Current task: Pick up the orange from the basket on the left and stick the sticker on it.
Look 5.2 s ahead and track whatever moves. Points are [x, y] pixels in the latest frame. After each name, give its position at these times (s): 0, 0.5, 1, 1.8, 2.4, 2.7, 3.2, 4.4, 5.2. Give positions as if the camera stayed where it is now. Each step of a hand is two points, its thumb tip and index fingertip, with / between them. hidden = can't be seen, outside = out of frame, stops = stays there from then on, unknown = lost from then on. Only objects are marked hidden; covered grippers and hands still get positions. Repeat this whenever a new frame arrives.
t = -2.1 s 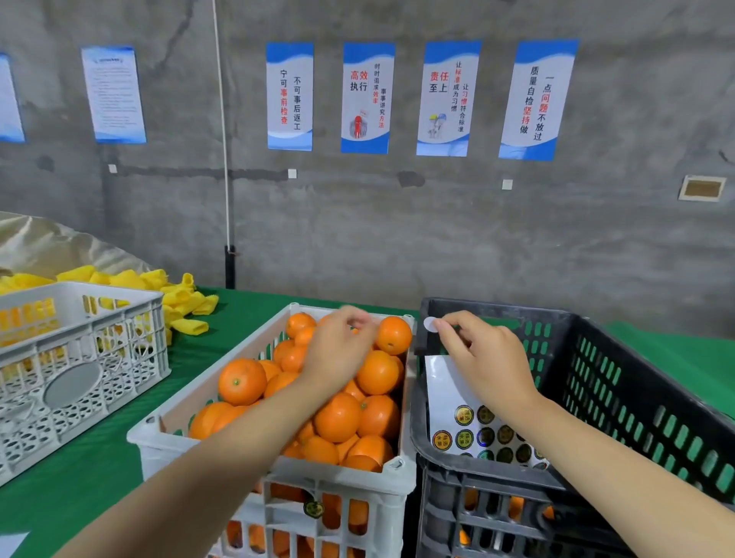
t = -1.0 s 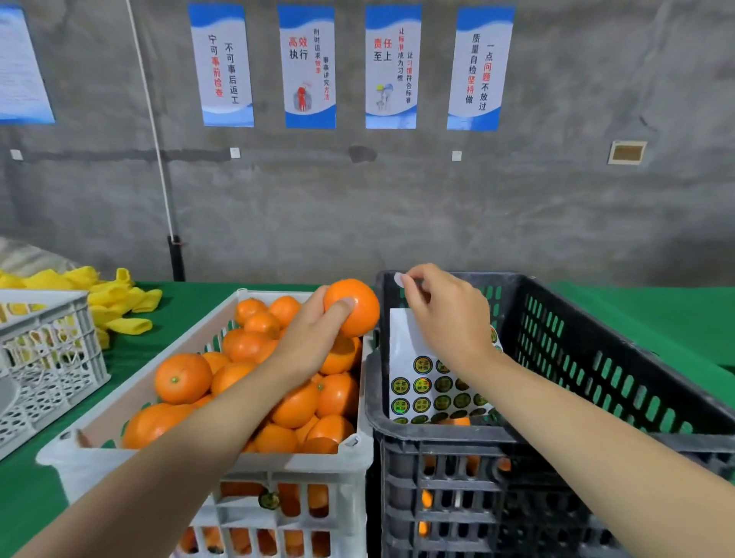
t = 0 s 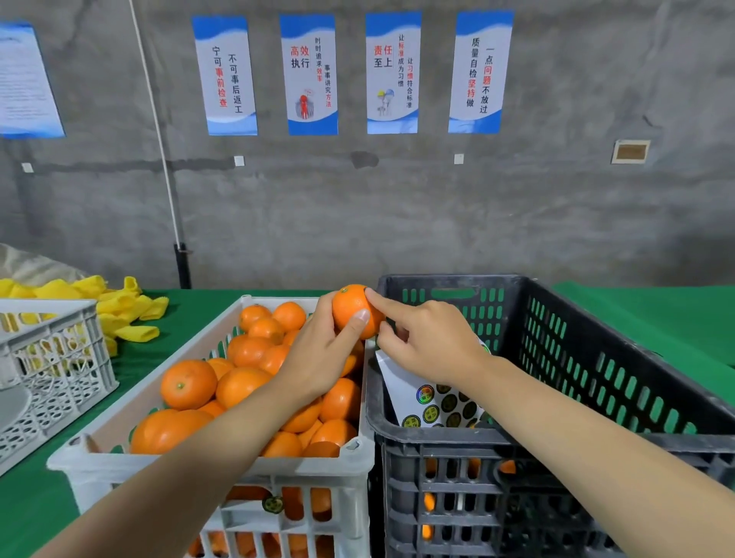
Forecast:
white sheet of round stickers: [427, 394] [483, 338] [444, 358] [378, 331] [378, 341] [384, 346] [383, 348] [437, 387] [442, 378]
orange: [357, 311] [417, 375] hidden hidden hidden hidden hidden hidden hidden
round holographic sticker: [369, 295] [441, 372] hidden hidden hidden hidden hidden hidden hidden
round holographic sticker: hidden hidden hidden hidden hidden hidden hidden [398, 278] [392, 292]
left hand: [363, 310]/[352, 291] [424, 384]/[424, 348] [415, 354]/[405, 320] [361, 309]/[386, 308] [351, 330]/[355, 342] [369, 314]/[381, 326] [365, 316]/[375, 328] [369, 332]/[381, 345] [364, 307]/[354, 300]
right hand: [381, 320]/[362, 286] [492, 240]/[493, 254] [439, 259]/[431, 266] [376, 318]/[381, 304] [376, 319]/[379, 329] [376, 320]/[380, 327] [380, 320]/[387, 334] [406, 280]/[408, 286] [398, 287]/[400, 292]

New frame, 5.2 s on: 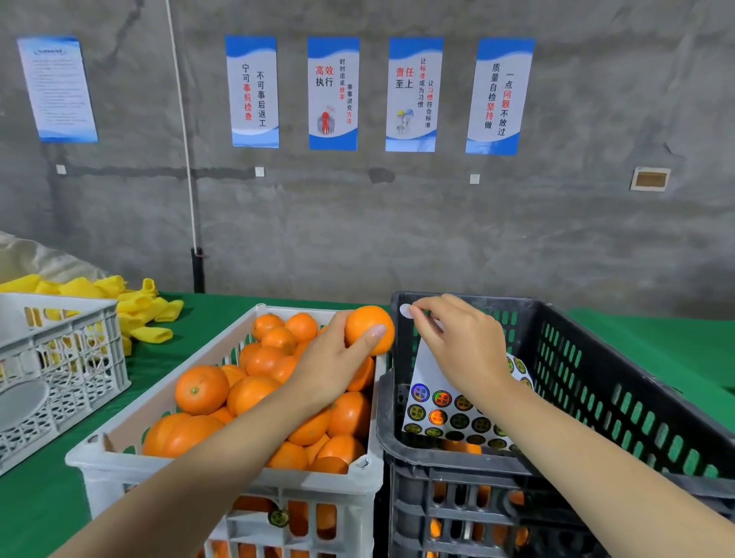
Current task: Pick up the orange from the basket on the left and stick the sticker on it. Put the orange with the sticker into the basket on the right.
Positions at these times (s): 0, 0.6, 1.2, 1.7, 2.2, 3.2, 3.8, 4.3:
white sheet of round stickers: [454, 400] [450, 414] [459, 413] [482, 400] [474, 399] [393, 329] [392, 349] [405, 358]
orange: [370, 330] [377, 338] [374, 331] [409, 355] [424, 422] hidden hidden hidden
round holographic sticker: [407, 311] [390, 322] [389, 317] [430, 365] hidden hidden hidden hidden
left hand: [379, 324]/[369, 316] [390, 333]/[381, 315] [387, 327]/[380, 312] [426, 382]/[416, 325] [435, 408]/[436, 384] [375, 320]/[392, 321] [378, 312]/[385, 344] [384, 324]/[390, 355]
right hand: [413, 307]/[415, 311] [397, 328]/[385, 319] [409, 337]/[385, 303] [473, 286]/[476, 298] [477, 285]/[473, 298] [404, 329]/[412, 307] [387, 347]/[386, 332] [391, 345]/[390, 335]

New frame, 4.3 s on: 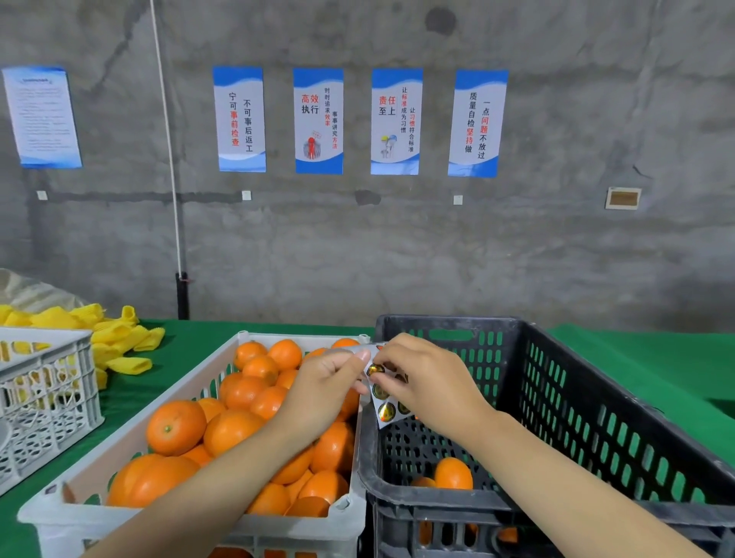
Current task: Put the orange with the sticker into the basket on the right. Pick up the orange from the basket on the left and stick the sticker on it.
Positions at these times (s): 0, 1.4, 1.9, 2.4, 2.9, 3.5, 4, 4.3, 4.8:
white sheet of round stickers: [388, 385] [365, 364] [424, 447] [439, 438] [444, 437] [441, 447] [440, 453] [442, 451] [448, 446]
orange: [234, 434] [234, 434] [234, 434] [234, 434] [237, 434] [331, 344] [357, 370] [361, 367] [366, 362]
round holographic sticker: hidden [373, 344] [383, 332] [401, 327] [387, 342] [369, 360] [366, 375] [371, 370] [386, 373]
left hand: [366, 350]/[373, 383] [351, 343]/[353, 373] [405, 403]/[395, 414] [403, 398]/[396, 412] [268, 462]/[252, 407] [351, 358]/[330, 311] [378, 386]/[362, 336] [383, 384]/[367, 334] [379, 382]/[372, 332]
right hand: [373, 372]/[373, 362] [377, 361]/[380, 366] [387, 338]/[389, 342] [403, 329]/[408, 336] [378, 355]/[383, 360] [373, 360]/[377, 368] [367, 371]/[371, 379] [371, 365]/[379, 372] [367, 373]/[392, 356]

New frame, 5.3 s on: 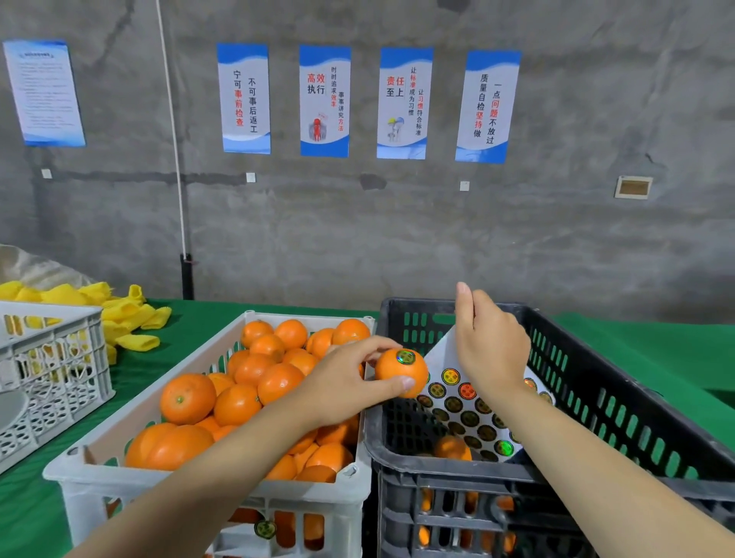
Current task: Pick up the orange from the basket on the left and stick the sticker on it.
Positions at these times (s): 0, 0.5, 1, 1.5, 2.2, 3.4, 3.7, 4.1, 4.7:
white sheet of round stickers: [471, 397] [438, 387] [383, 331] [392, 372] [397, 384] [399, 397] [413, 398] [429, 410] [438, 423]
round holographic sticker: hidden hidden hidden hidden hidden hidden [399, 314] [390, 318] [390, 339]
left hand: [411, 383]/[407, 350] [402, 379]/[401, 339] [373, 328]/[373, 356] [369, 340]/[379, 344] [369, 351]/[377, 361] [370, 350]/[377, 364] [382, 358]/[382, 373] [382, 357]/[388, 374] [310, 390]/[302, 365]
right hand: [468, 286]/[468, 324] [440, 289]/[437, 322] [378, 344]/[378, 332] [382, 340]/[375, 344] [384, 346]/[372, 346] [387, 347]/[377, 360] [409, 310]/[406, 327] [398, 321]/[401, 324] [397, 335]/[398, 341]

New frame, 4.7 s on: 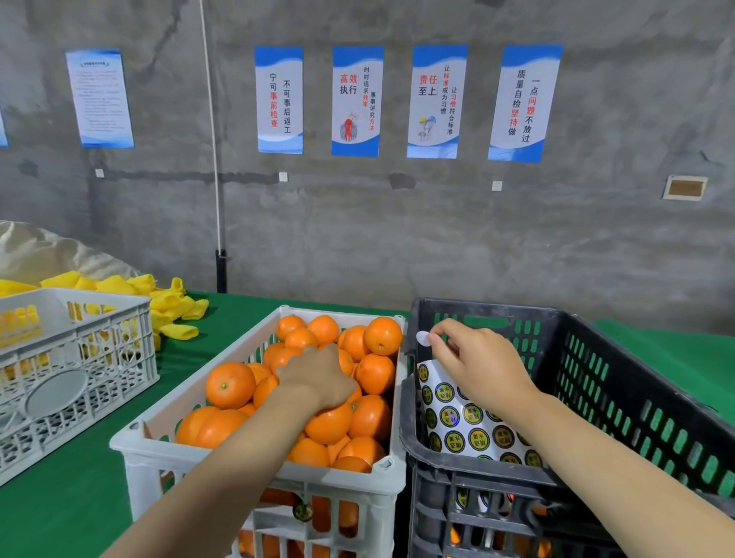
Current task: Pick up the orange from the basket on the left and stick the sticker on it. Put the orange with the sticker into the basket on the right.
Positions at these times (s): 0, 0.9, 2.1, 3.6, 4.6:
white sheet of round stickers: [471, 423] [472, 410] [474, 428] [423, 385] [427, 400]
orange: [319, 377] [396, 356] [392, 347] hidden hidden
round holographic sticker: [424, 338] hidden [395, 334] hidden hidden
left hand: [343, 384]/[335, 360] [394, 322]/[407, 334] [380, 312]/[396, 313] [416, 347]/[408, 360] [414, 354]/[422, 343]
right hand: [432, 334]/[432, 341] [419, 327]/[432, 346] [417, 362]/[402, 347] [427, 345]/[417, 337] [426, 351]/[417, 364]

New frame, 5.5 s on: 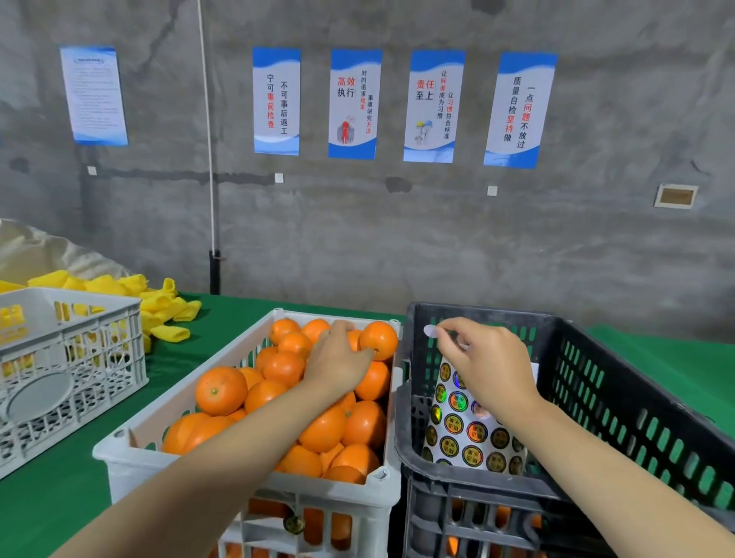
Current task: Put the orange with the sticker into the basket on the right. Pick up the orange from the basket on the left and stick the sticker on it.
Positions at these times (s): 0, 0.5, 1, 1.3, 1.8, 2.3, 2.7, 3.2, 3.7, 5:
white sheet of round stickers: [473, 423] [478, 425] [476, 418] [479, 408] [477, 424] [512, 424] [493, 419] [462, 410] [434, 376] [432, 377]
orange: [378, 341] [382, 337] [399, 344] [405, 352] [397, 346] [416, 349] [441, 416] [461, 414] [478, 412] [478, 412]
round holographic sticker: [431, 331] [422, 344] [437, 320] [417, 326] [403, 337] [429, 352] [450, 434] hidden hidden hidden
left hand: [371, 344]/[355, 324] [394, 346]/[373, 311] [382, 315]/[394, 327] [399, 319]/[410, 338] [387, 312]/[397, 334] [427, 330]/[418, 321] [462, 407]/[461, 388] [446, 371]/[451, 373] [422, 341]/[419, 358] [411, 337]/[418, 353]
right hand: [436, 333]/[437, 339] [425, 339]/[424, 340] [442, 318]/[450, 331] [426, 326]/[436, 343] [412, 353]/[404, 334] [481, 311]/[497, 332] [466, 310]/[471, 328] [451, 318]/[454, 328] [442, 341]/[428, 319] [441, 327]/[435, 335]

